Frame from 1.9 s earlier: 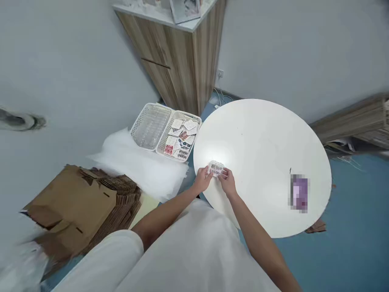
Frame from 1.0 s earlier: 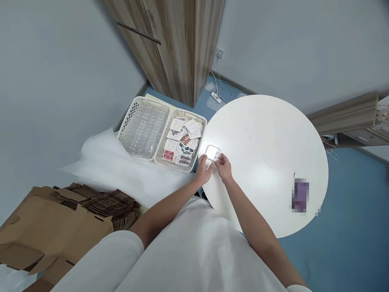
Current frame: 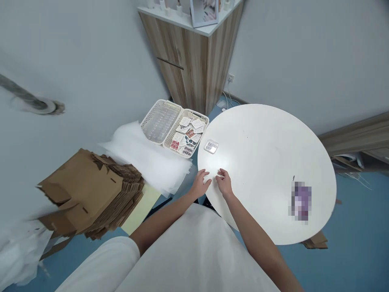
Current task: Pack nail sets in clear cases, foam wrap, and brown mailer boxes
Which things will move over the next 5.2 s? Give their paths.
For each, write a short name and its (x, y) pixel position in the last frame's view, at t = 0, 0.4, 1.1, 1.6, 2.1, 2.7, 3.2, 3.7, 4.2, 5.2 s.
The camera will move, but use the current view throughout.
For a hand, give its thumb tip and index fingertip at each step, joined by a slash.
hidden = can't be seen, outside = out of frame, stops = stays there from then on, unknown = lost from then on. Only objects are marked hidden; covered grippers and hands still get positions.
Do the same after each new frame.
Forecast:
white foam wrap sheet: (146, 158) (146, 158) (146, 158) (149, 156) (147, 155) (216, 169) (234, 186) (235, 186) (250, 181) (248, 181)
left hand: (210, 180)/(210, 173) (184, 186)/(182, 181) (166, 184)/(162, 176) (167, 183)/(163, 174) (159, 174)/(154, 171) (217, 188)/(211, 173) (230, 196)/(235, 186) (224, 193)/(232, 180) (230, 187)/(238, 176) (228, 191)/(229, 181)
right hand: (217, 176)/(220, 169) (194, 185)/(194, 178) (163, 168)/(156, 163) (171, 167)/(168, 160) (169, 158)/(164, 156) (248, 194)/(251, 188) (264, 220)/(263, 211) (252, 185)/(253, 170) (261, 180)/(265, 172) (246, 196)/(250, 185)

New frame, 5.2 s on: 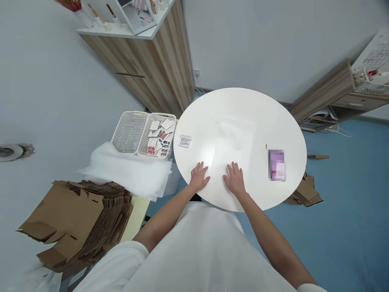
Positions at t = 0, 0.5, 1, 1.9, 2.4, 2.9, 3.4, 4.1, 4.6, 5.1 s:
clear plastic case with nail set: (185, 141) (185, 141) (189, 143) (227, 175) (226, 176) (226, 176) (226, 176) hidden hidden hidden
white foam wrap sheet: (224, 162) (224, 162) (224, 162) (224, 162) (224, 162) (227, 170) (225, 176) (224, 175) (223, 178) (222, 181)
left hand: (209, 177)/(208, 168) (182, 151)/(179, 141) (183, 152)/(183, 144) (223, 185)/(224, 177) (219, 193)/(221, 185) (213, 192)/(216, 193) (211, 179)/(212, 181) (217, 182)/(224, 181) (219, 194)/(222, 185) (219, 194)/(219, 190)
right hand: (226, 176)/(227, 165) (191, 153)/(193, 145) (191, 153)/(193, 144) (238, 190)/(235, 179) (228, 202)/(227, 195) (228, 203)/(228, 199) (240, 187)/(238, 188) (234, 187)/(228, 184) (228, 196)/(226, 186) (227, 196)/(225, 192)

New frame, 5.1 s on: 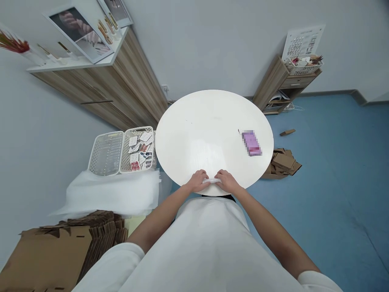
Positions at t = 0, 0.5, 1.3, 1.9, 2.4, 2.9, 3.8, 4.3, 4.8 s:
white foam wrap sheet: (210, 173) (209, 170) (209, 170) (208, 170) (209, 170) (208, 170) (208, 164) stops
left hand: (210, 183)/(209, 180) (202, 173)/(201, 173) (208, 182)/(209, 170) (204, 172)/(204, 172) (192, 173)/(193, 173) (204, 180)/(206, 169) (190, 170)/(191, 169) (206, 179)/(209, 169) (214, 183)/(214, 169)
right hand: (217, 183)/(215, 180) (216, 171)/(216, 168) (214, 181)/(211, 172) (212, 172)/(213, 171) (224, 166)/(225, 162) (213, 179)/(210, 170) (220, 164)/(223, 159) (218, 166)/(225, 162) (215, 169)/(216, 169)

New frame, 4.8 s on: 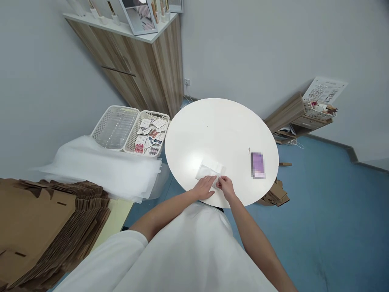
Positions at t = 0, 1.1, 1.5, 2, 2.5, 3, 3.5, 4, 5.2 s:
left hand: (214, 192)/(218, 179) (200, 181)/(192, 172) (204, 178)/(204, 175) (209, 187)/(213, 182) (205, 178)/(209, 173) (205, 182)/(212, 176) (207, 185)/(212, 177) (209, 180)/(207, 176) (204, 176)/(197, 172)
right hand: (219, 179)/(221, 179) (214, 186)/(213, 173) (212, 184)/(212, 173) (213, 180)/(213, 174) (212, 179)/(214, 173) (212, 182)/(212, 173) (211, 195)/(211, 177) (213, 177)/(213, 182) (220, 177)/(219, 173)

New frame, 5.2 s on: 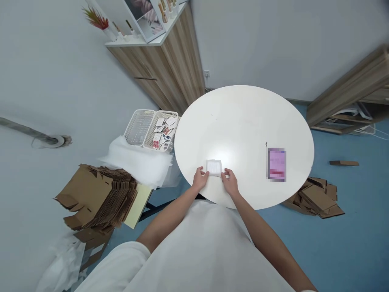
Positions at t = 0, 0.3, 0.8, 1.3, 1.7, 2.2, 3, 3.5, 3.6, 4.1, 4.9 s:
white foam wrap sheet: (213, 168) (210, 164) (187, 139) (185, 135) stops
brown cardboard mailer box: (85, 195) (85, 195) (85, 195) (85, 195) (85, 195) (85, 195) (88, 196) (83, 199) (80, 198) (79, 197) (77, 185)
left hand: (208, 173)/(203, 168) (205, 169)/(204, 165) (183, 145)/(182, 141) (182, 148)/(179, 140) (178, 166)/(179, 161) (149, 187)/(149, 181) (106, 204)/(108, 201) (101, 205)/(108, 202) (99, 205)/(106, 202) (87, 207)/(95, 203) (80, 208)/(69, 205)
right hand: (223, 175)/(225, 171) (217, 170)/(216, 169) (190, 145)/(193, 143) (188, 145)/(193, 141) (191, 162)/(193, 159) (161, 178)/(162, 177) (110, 181)/(108, 174) (99, 179)/(102, 178) (96, 180)/(99, 177) (108, 199)/(110, 194) (97, 175)/(106, 169)

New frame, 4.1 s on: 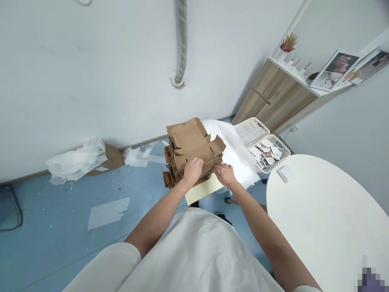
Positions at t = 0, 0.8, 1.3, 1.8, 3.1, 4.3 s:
brown cardboard mailer box: (196, 148) (223, 148) (308, 192) (323, 235) (316, 229) (309, 225)
left hand: (203, 163)/(203, 164) (212, 166)/(206, 156) (268, 188)/(266, 188) (293, 216)/(292, 208) (288, 231)/(313, 223) (279, 208)/(278, 197)
right hand: (215, 170)/(214, 167) (255, 160)/(250, 156) (339, 234)/(326, 225) (342, 277)/(336, 269) (334, 250)/(330, 239) (299, 242)/(318, 232)

